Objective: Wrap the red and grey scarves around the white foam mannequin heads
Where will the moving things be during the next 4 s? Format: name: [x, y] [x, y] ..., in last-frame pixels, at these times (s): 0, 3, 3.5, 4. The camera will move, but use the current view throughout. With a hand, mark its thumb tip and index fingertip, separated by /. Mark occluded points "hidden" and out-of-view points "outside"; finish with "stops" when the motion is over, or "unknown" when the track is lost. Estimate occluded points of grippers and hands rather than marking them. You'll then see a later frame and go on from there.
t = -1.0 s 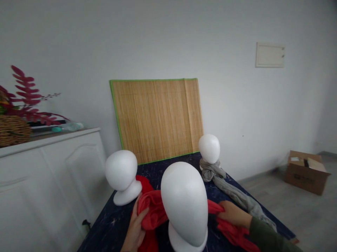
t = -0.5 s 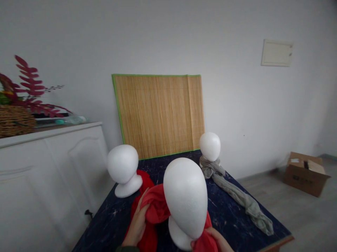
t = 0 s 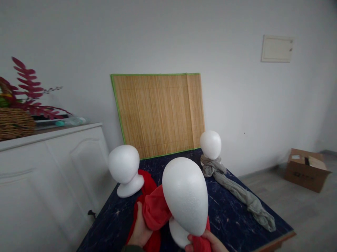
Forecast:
white foam mannequin head: [185, 200] [185, 200] [188, 201] [225, 174]
coral red scarf: [156, 209] [180, 240] [183, 239] [223, 198]
left hand: [142, 201]/[156, 195] [179, 243]/[184, 229] [172, 238]/[177, 210] [213, 198]/[217, 182]
right hand: [198, 229]/[190, 241] outside [201, 249]/[201, 219] [231, 202]/[233, 190]

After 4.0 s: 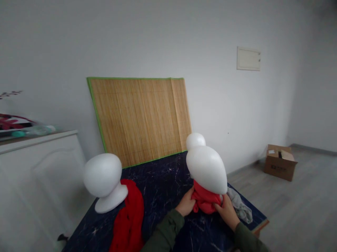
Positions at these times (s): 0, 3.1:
white foam mannequin head: [207, 175] [206, 165]
coral red scarf: [206, 199] [210, 189]
deep red scarf: [130, 218] [156, 224]
left hand: [197, 200]/[201, 184] [145, 211]/[152, 205]
right hand: [215, 201]/[217, 189] [150, 226]/[152, 207]

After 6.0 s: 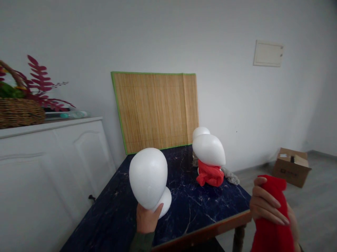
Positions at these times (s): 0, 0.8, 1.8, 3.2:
deep red scarf: [273, 218] [234, 209] [149, 178] [158, 221]
left hand: [162, 204]/[150, 193] [191, 219]/[201, 226] [107, 130]/[103, 119] [161, 225]/[158, 211]
right hand: [265, 192]/[264, 183] [245, 183]/[240, 169] [200, 225]/[196, 225] [165, 214]/[165, 214]

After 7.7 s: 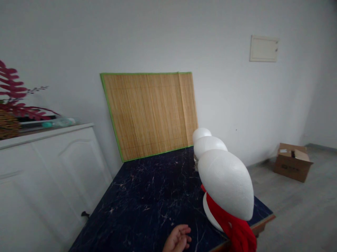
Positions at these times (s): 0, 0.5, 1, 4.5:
white foam mannequin head: hidden [226, 188] [192, 175] [111, 165]
deep red scarf: hidden [233, 226] [191, 214] [142, 188]
left hand: [185, 235]/[187, 228] [220, 247]/[206, 212] [190, 214]/[174, 193] [126, 177]/[117, 177]

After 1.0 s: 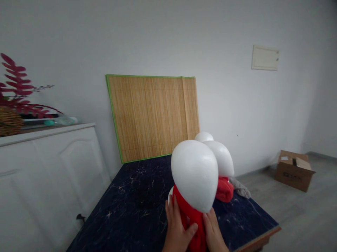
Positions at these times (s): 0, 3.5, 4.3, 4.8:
white foam mannequin head: [194, 179] [112, 165] [116, 165] [118, 164]
deep red scarf: [192, 220] [141, 191] [152, 197] [156, 208]
left hand: [191, 221]/[175, 198] [125, 179]/[116, 179] [127, 181]/[112, 180] [146, 197]/[143, 188]
right hand: [204, 217]/[201, 206] [133, 210]/[130, 202] [152, 181]/[149, 180] [190, 202]/[187, 198]

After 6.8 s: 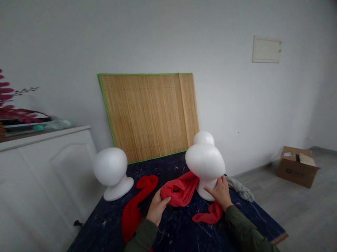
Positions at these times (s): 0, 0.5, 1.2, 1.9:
white foam mannequin head: [205, 168] [203, 179] [159, 203] [77, 208]
coral red scarf: [182, 190] [157, 186] [180, 226] [155, 202]
left hand: [170, 196]/[169, 184] [129, 179]/[132, 180] [168, 234]/[165, 212] [96, 222]/[91, 216]
right hand: [206, 187]/[216, 175] [202, 200]/[207, 188] [168, 234]/[176, 203] outside/[156, 240]

